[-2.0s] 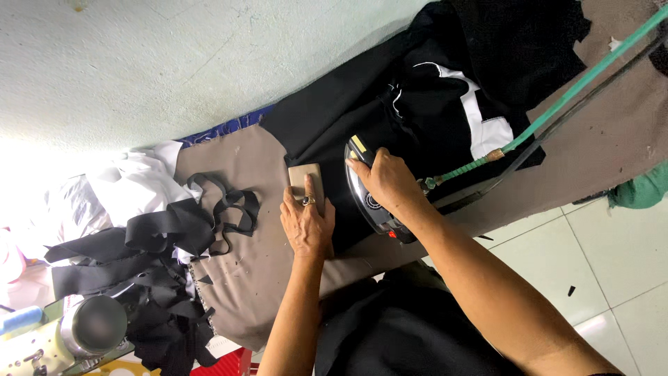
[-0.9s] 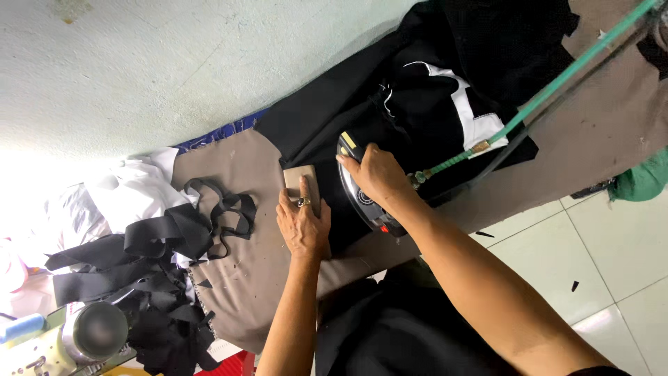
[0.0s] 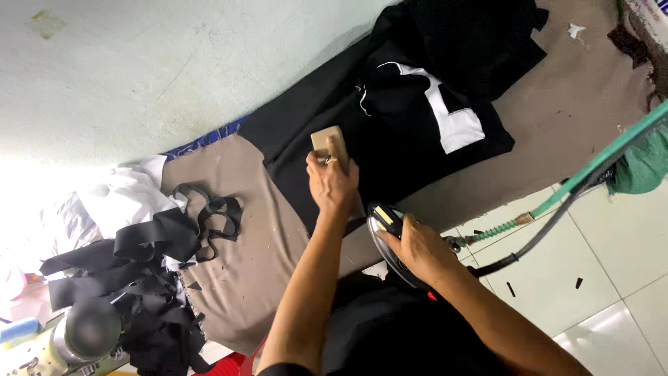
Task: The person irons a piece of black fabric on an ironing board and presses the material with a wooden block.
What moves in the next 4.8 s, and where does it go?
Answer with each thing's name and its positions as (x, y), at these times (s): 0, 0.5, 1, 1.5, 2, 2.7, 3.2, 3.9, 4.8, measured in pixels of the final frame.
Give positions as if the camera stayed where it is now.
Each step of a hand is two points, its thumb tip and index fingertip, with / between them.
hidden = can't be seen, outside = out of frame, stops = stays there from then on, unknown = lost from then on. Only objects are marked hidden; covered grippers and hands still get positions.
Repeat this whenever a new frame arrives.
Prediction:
steam iron: (404, 251) (413, 252) (414, 252) (410, 252) (373, 218) (352, 189) (402, 252) (446, 194) (467, 192)
wooden block: (336, 172) (339, 173) (341, 182) (318, 206) (300, 213) (298, 214) (335, 181) (341, 200) (347, 206)
left hand: (349, 164)/(330, 141) (356, 163)/(332, 140) (356, 173)/(335, 148) (334, 201)/(317, 174) (315, 206)/(294, 182) (312, 205)/(292, 182) (348, 176)/(326, 152) (355, 188)/(335, 166) (363, 200)/(345, 174)
right hand: (379, 233)/(404, 231) (386, 237)/(410, 236) (385, 237)/(412, 235) (387, 237)/(412, 236) (351, 198)/(375, 198) (326, 167)/(353, 166) (380, 235)/(407, 234) (418, 185)/(445, 183) (445, 176)/(473, 174)

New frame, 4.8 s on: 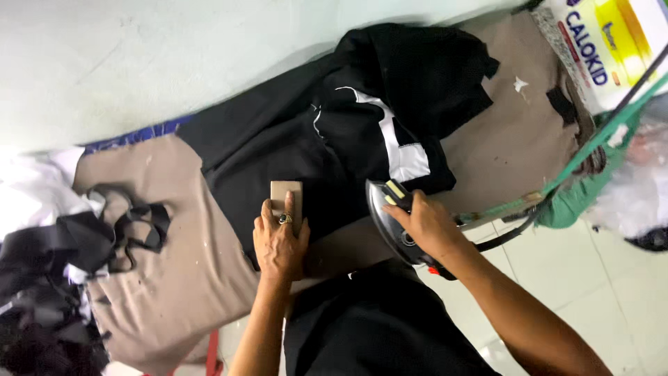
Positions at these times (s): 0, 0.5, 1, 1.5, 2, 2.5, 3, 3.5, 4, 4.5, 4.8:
steam iron: (404, 226) (500, 184) (500, 177) (462, 179) (475, 179) (490, 198) (482, 179) (497, 199) (420, 205) (489, 199) (520, 198)
wooden block: (286, 226) (283, 242) (358, 205) (298, 226) (304, 227) (305, 226) (305, 226) (305, 228) (274, 251) (342, 221) (389, 201)
black trousers with white pocket lining: (334, 131) (334, 131) (334, 131) (334, 131) (334, 131) (341, 131) (344, 130) (350, 132) stops
left hand: (303, 222)/(287, 193) (308, 227)/(277, 212) (383, 213)/(386, 185) (328, 226)/(318, 196) (367, 195)/(361, 184) (425, 114)/(429, 122) (412, 133)/(416, 130) (329, 242)/(326, 227) (308, 247)/(279, 219) (370, 231)/(364, 193) (415, 218)/(412, 176)
right hand: (386, 208)/(413, 208) (452, 189)/(472, 174) (453, 199)/(465, 179) (410, 202)/(429, 187) (420, 205)/(437, 193) (457, 182)/(477, 192) (450, 151)/(468, 167) (445, 183)/(468, 184) (373, 225)/(387, 209) (441, 206)/(458, 193) (471, 195)/(489, 187)

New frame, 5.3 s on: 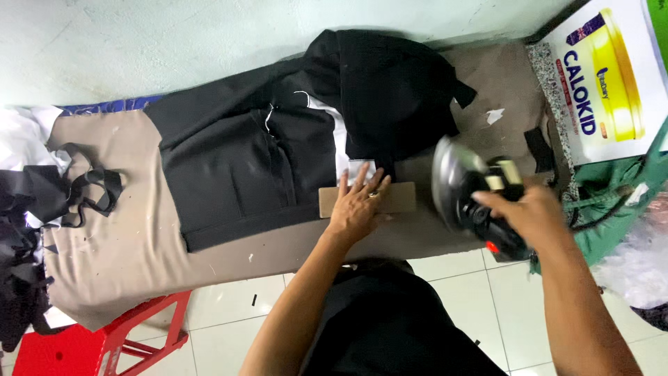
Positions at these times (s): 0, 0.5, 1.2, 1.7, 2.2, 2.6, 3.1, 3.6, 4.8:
steam iron: (482, 201) (496, 180) stops
wooden block: (366, 200) (352, 205) (332, 205) (296, 214) (244, 227) (313, 212) (319, 212) (189, 253) (34, 250)
black trousers with white pocket lining: (303, 136) (303, 136) (303, 136) (303, 136) (303, 136) (303, 136) (303, 136) (303, 136) (258, 165)
left hand: (391, 217)/(389, 178) (374, 224)/(375, 185) (359, 221)/(358, 183) (333, 231)/(335, 191) (283, 236)/(274, 195) (270, 230)/(252, 209) (245, 281)/(210, 273) (229, 265)/(194, 258) (225, 238)/(283, 242)
right hand: (473, 203)/(495, 228) (506, 188)/(518, 197) (498, 212)/(510, 204) (424, 243)/(432, 236) (363, 229)/(365, 218) (327, 225)/(317, 205) (334, 225)/(316, 207) (210, 266)/(186, 243) (260, 278)/(279, 276)

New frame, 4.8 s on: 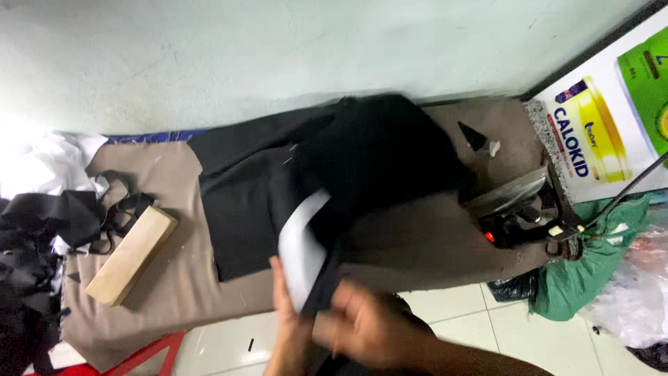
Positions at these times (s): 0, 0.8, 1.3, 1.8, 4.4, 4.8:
black trousers with white pocket lining: (318, 188) (243, 235) (167, 253) (243, 229) (216, 234) (222, 236)
left hand: (274, 259)/(329, 264) (107, 335)/(84, 312) outside unknown
right hand: (332, 290)/(346, 290) (277, 351)/(259, 338) (307, 208)/(330, 188) (513, 232)/(514, 208) (408, 284)/(423, 294) (407, 233)/(400, 226)

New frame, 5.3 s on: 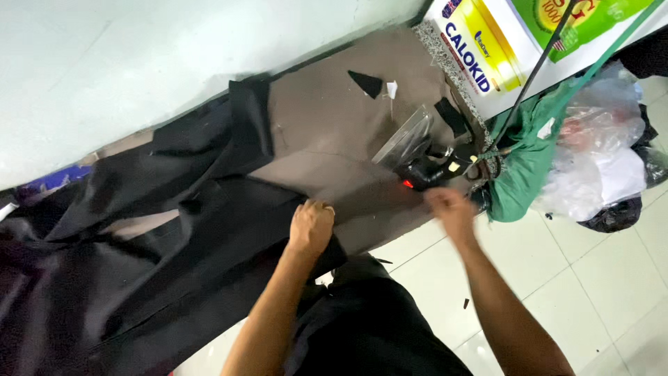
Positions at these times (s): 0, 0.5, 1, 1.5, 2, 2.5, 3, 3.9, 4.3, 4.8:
black trousers with white pocket lining: (146, 256) (135, 263) (135, 263) (135, 263) (135, 263) (135, 263) (135, 263) (121, 260) (135, 259) (121, 270)
large tailor's scissors: (481, 155) (483, 162) (423, 302) (360, 270) (393, 267) (490, 173) hidden hidden hidden (477, 160)
left hand: (327, 213)/(327, 217) (343, 195)/(342, 197) (355, 184)/(342, 189) (347, 183)/(331, 184) (342, 187)/(330, 194) (285, 347)/(272, 358) unknown
right hand: (425, 204)/(425, 200) (481, 185)/(494, 159) (444, 325)/(432, 323) (366, 293)/(374, 301) (396, 301)/(400, 301) (481, 198)/(500, 205) (482, 166)/(479, 158) (345, 266)/(353, 265) (376, 230)/(386, 219) (306, 184)/(310, 161)

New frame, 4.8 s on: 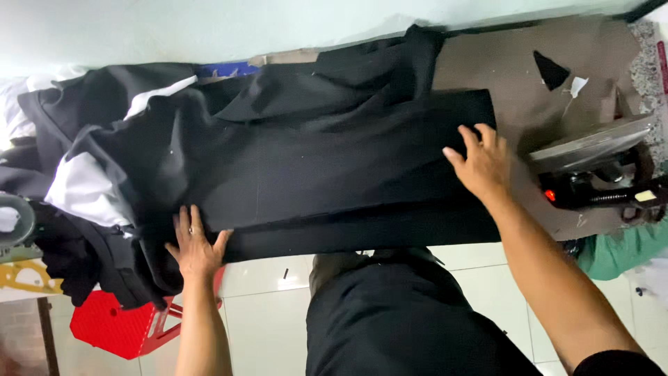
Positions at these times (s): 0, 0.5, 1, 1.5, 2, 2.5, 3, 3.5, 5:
steam iron: (597, 169) (597, 169) (597, 169) (597, 169) (597, 169) (597, 169) (597, 169) (597, 169) (550, 215)
black trousers with white pocket lining: (256, 167) (256, 165) (248, 161) (229, 142) (248, 161) (257, 168) stops
left hand: (229, 230)/(194, 206) (223, 247)/(184, 248) (294, 174)/(280, 144) (265, 161)/(242, 133) (259, 160)/(232, 135) (415, 236)/(426, 217) (445, 218)/(452, 203) (461, 220)/(467, 203) (458, 241)/(464, 209)
right hand: (442, 154)/(457, 131) (415, 254)/(425, 220) (424, 92)/(447, 86) (381, 31)/outside (411, 145)/(425, 107) (456, 224)/(463, 200) (470, 212)/(479, 198) (482, 212)/(489, 199) (526, 221)/(553, 216)

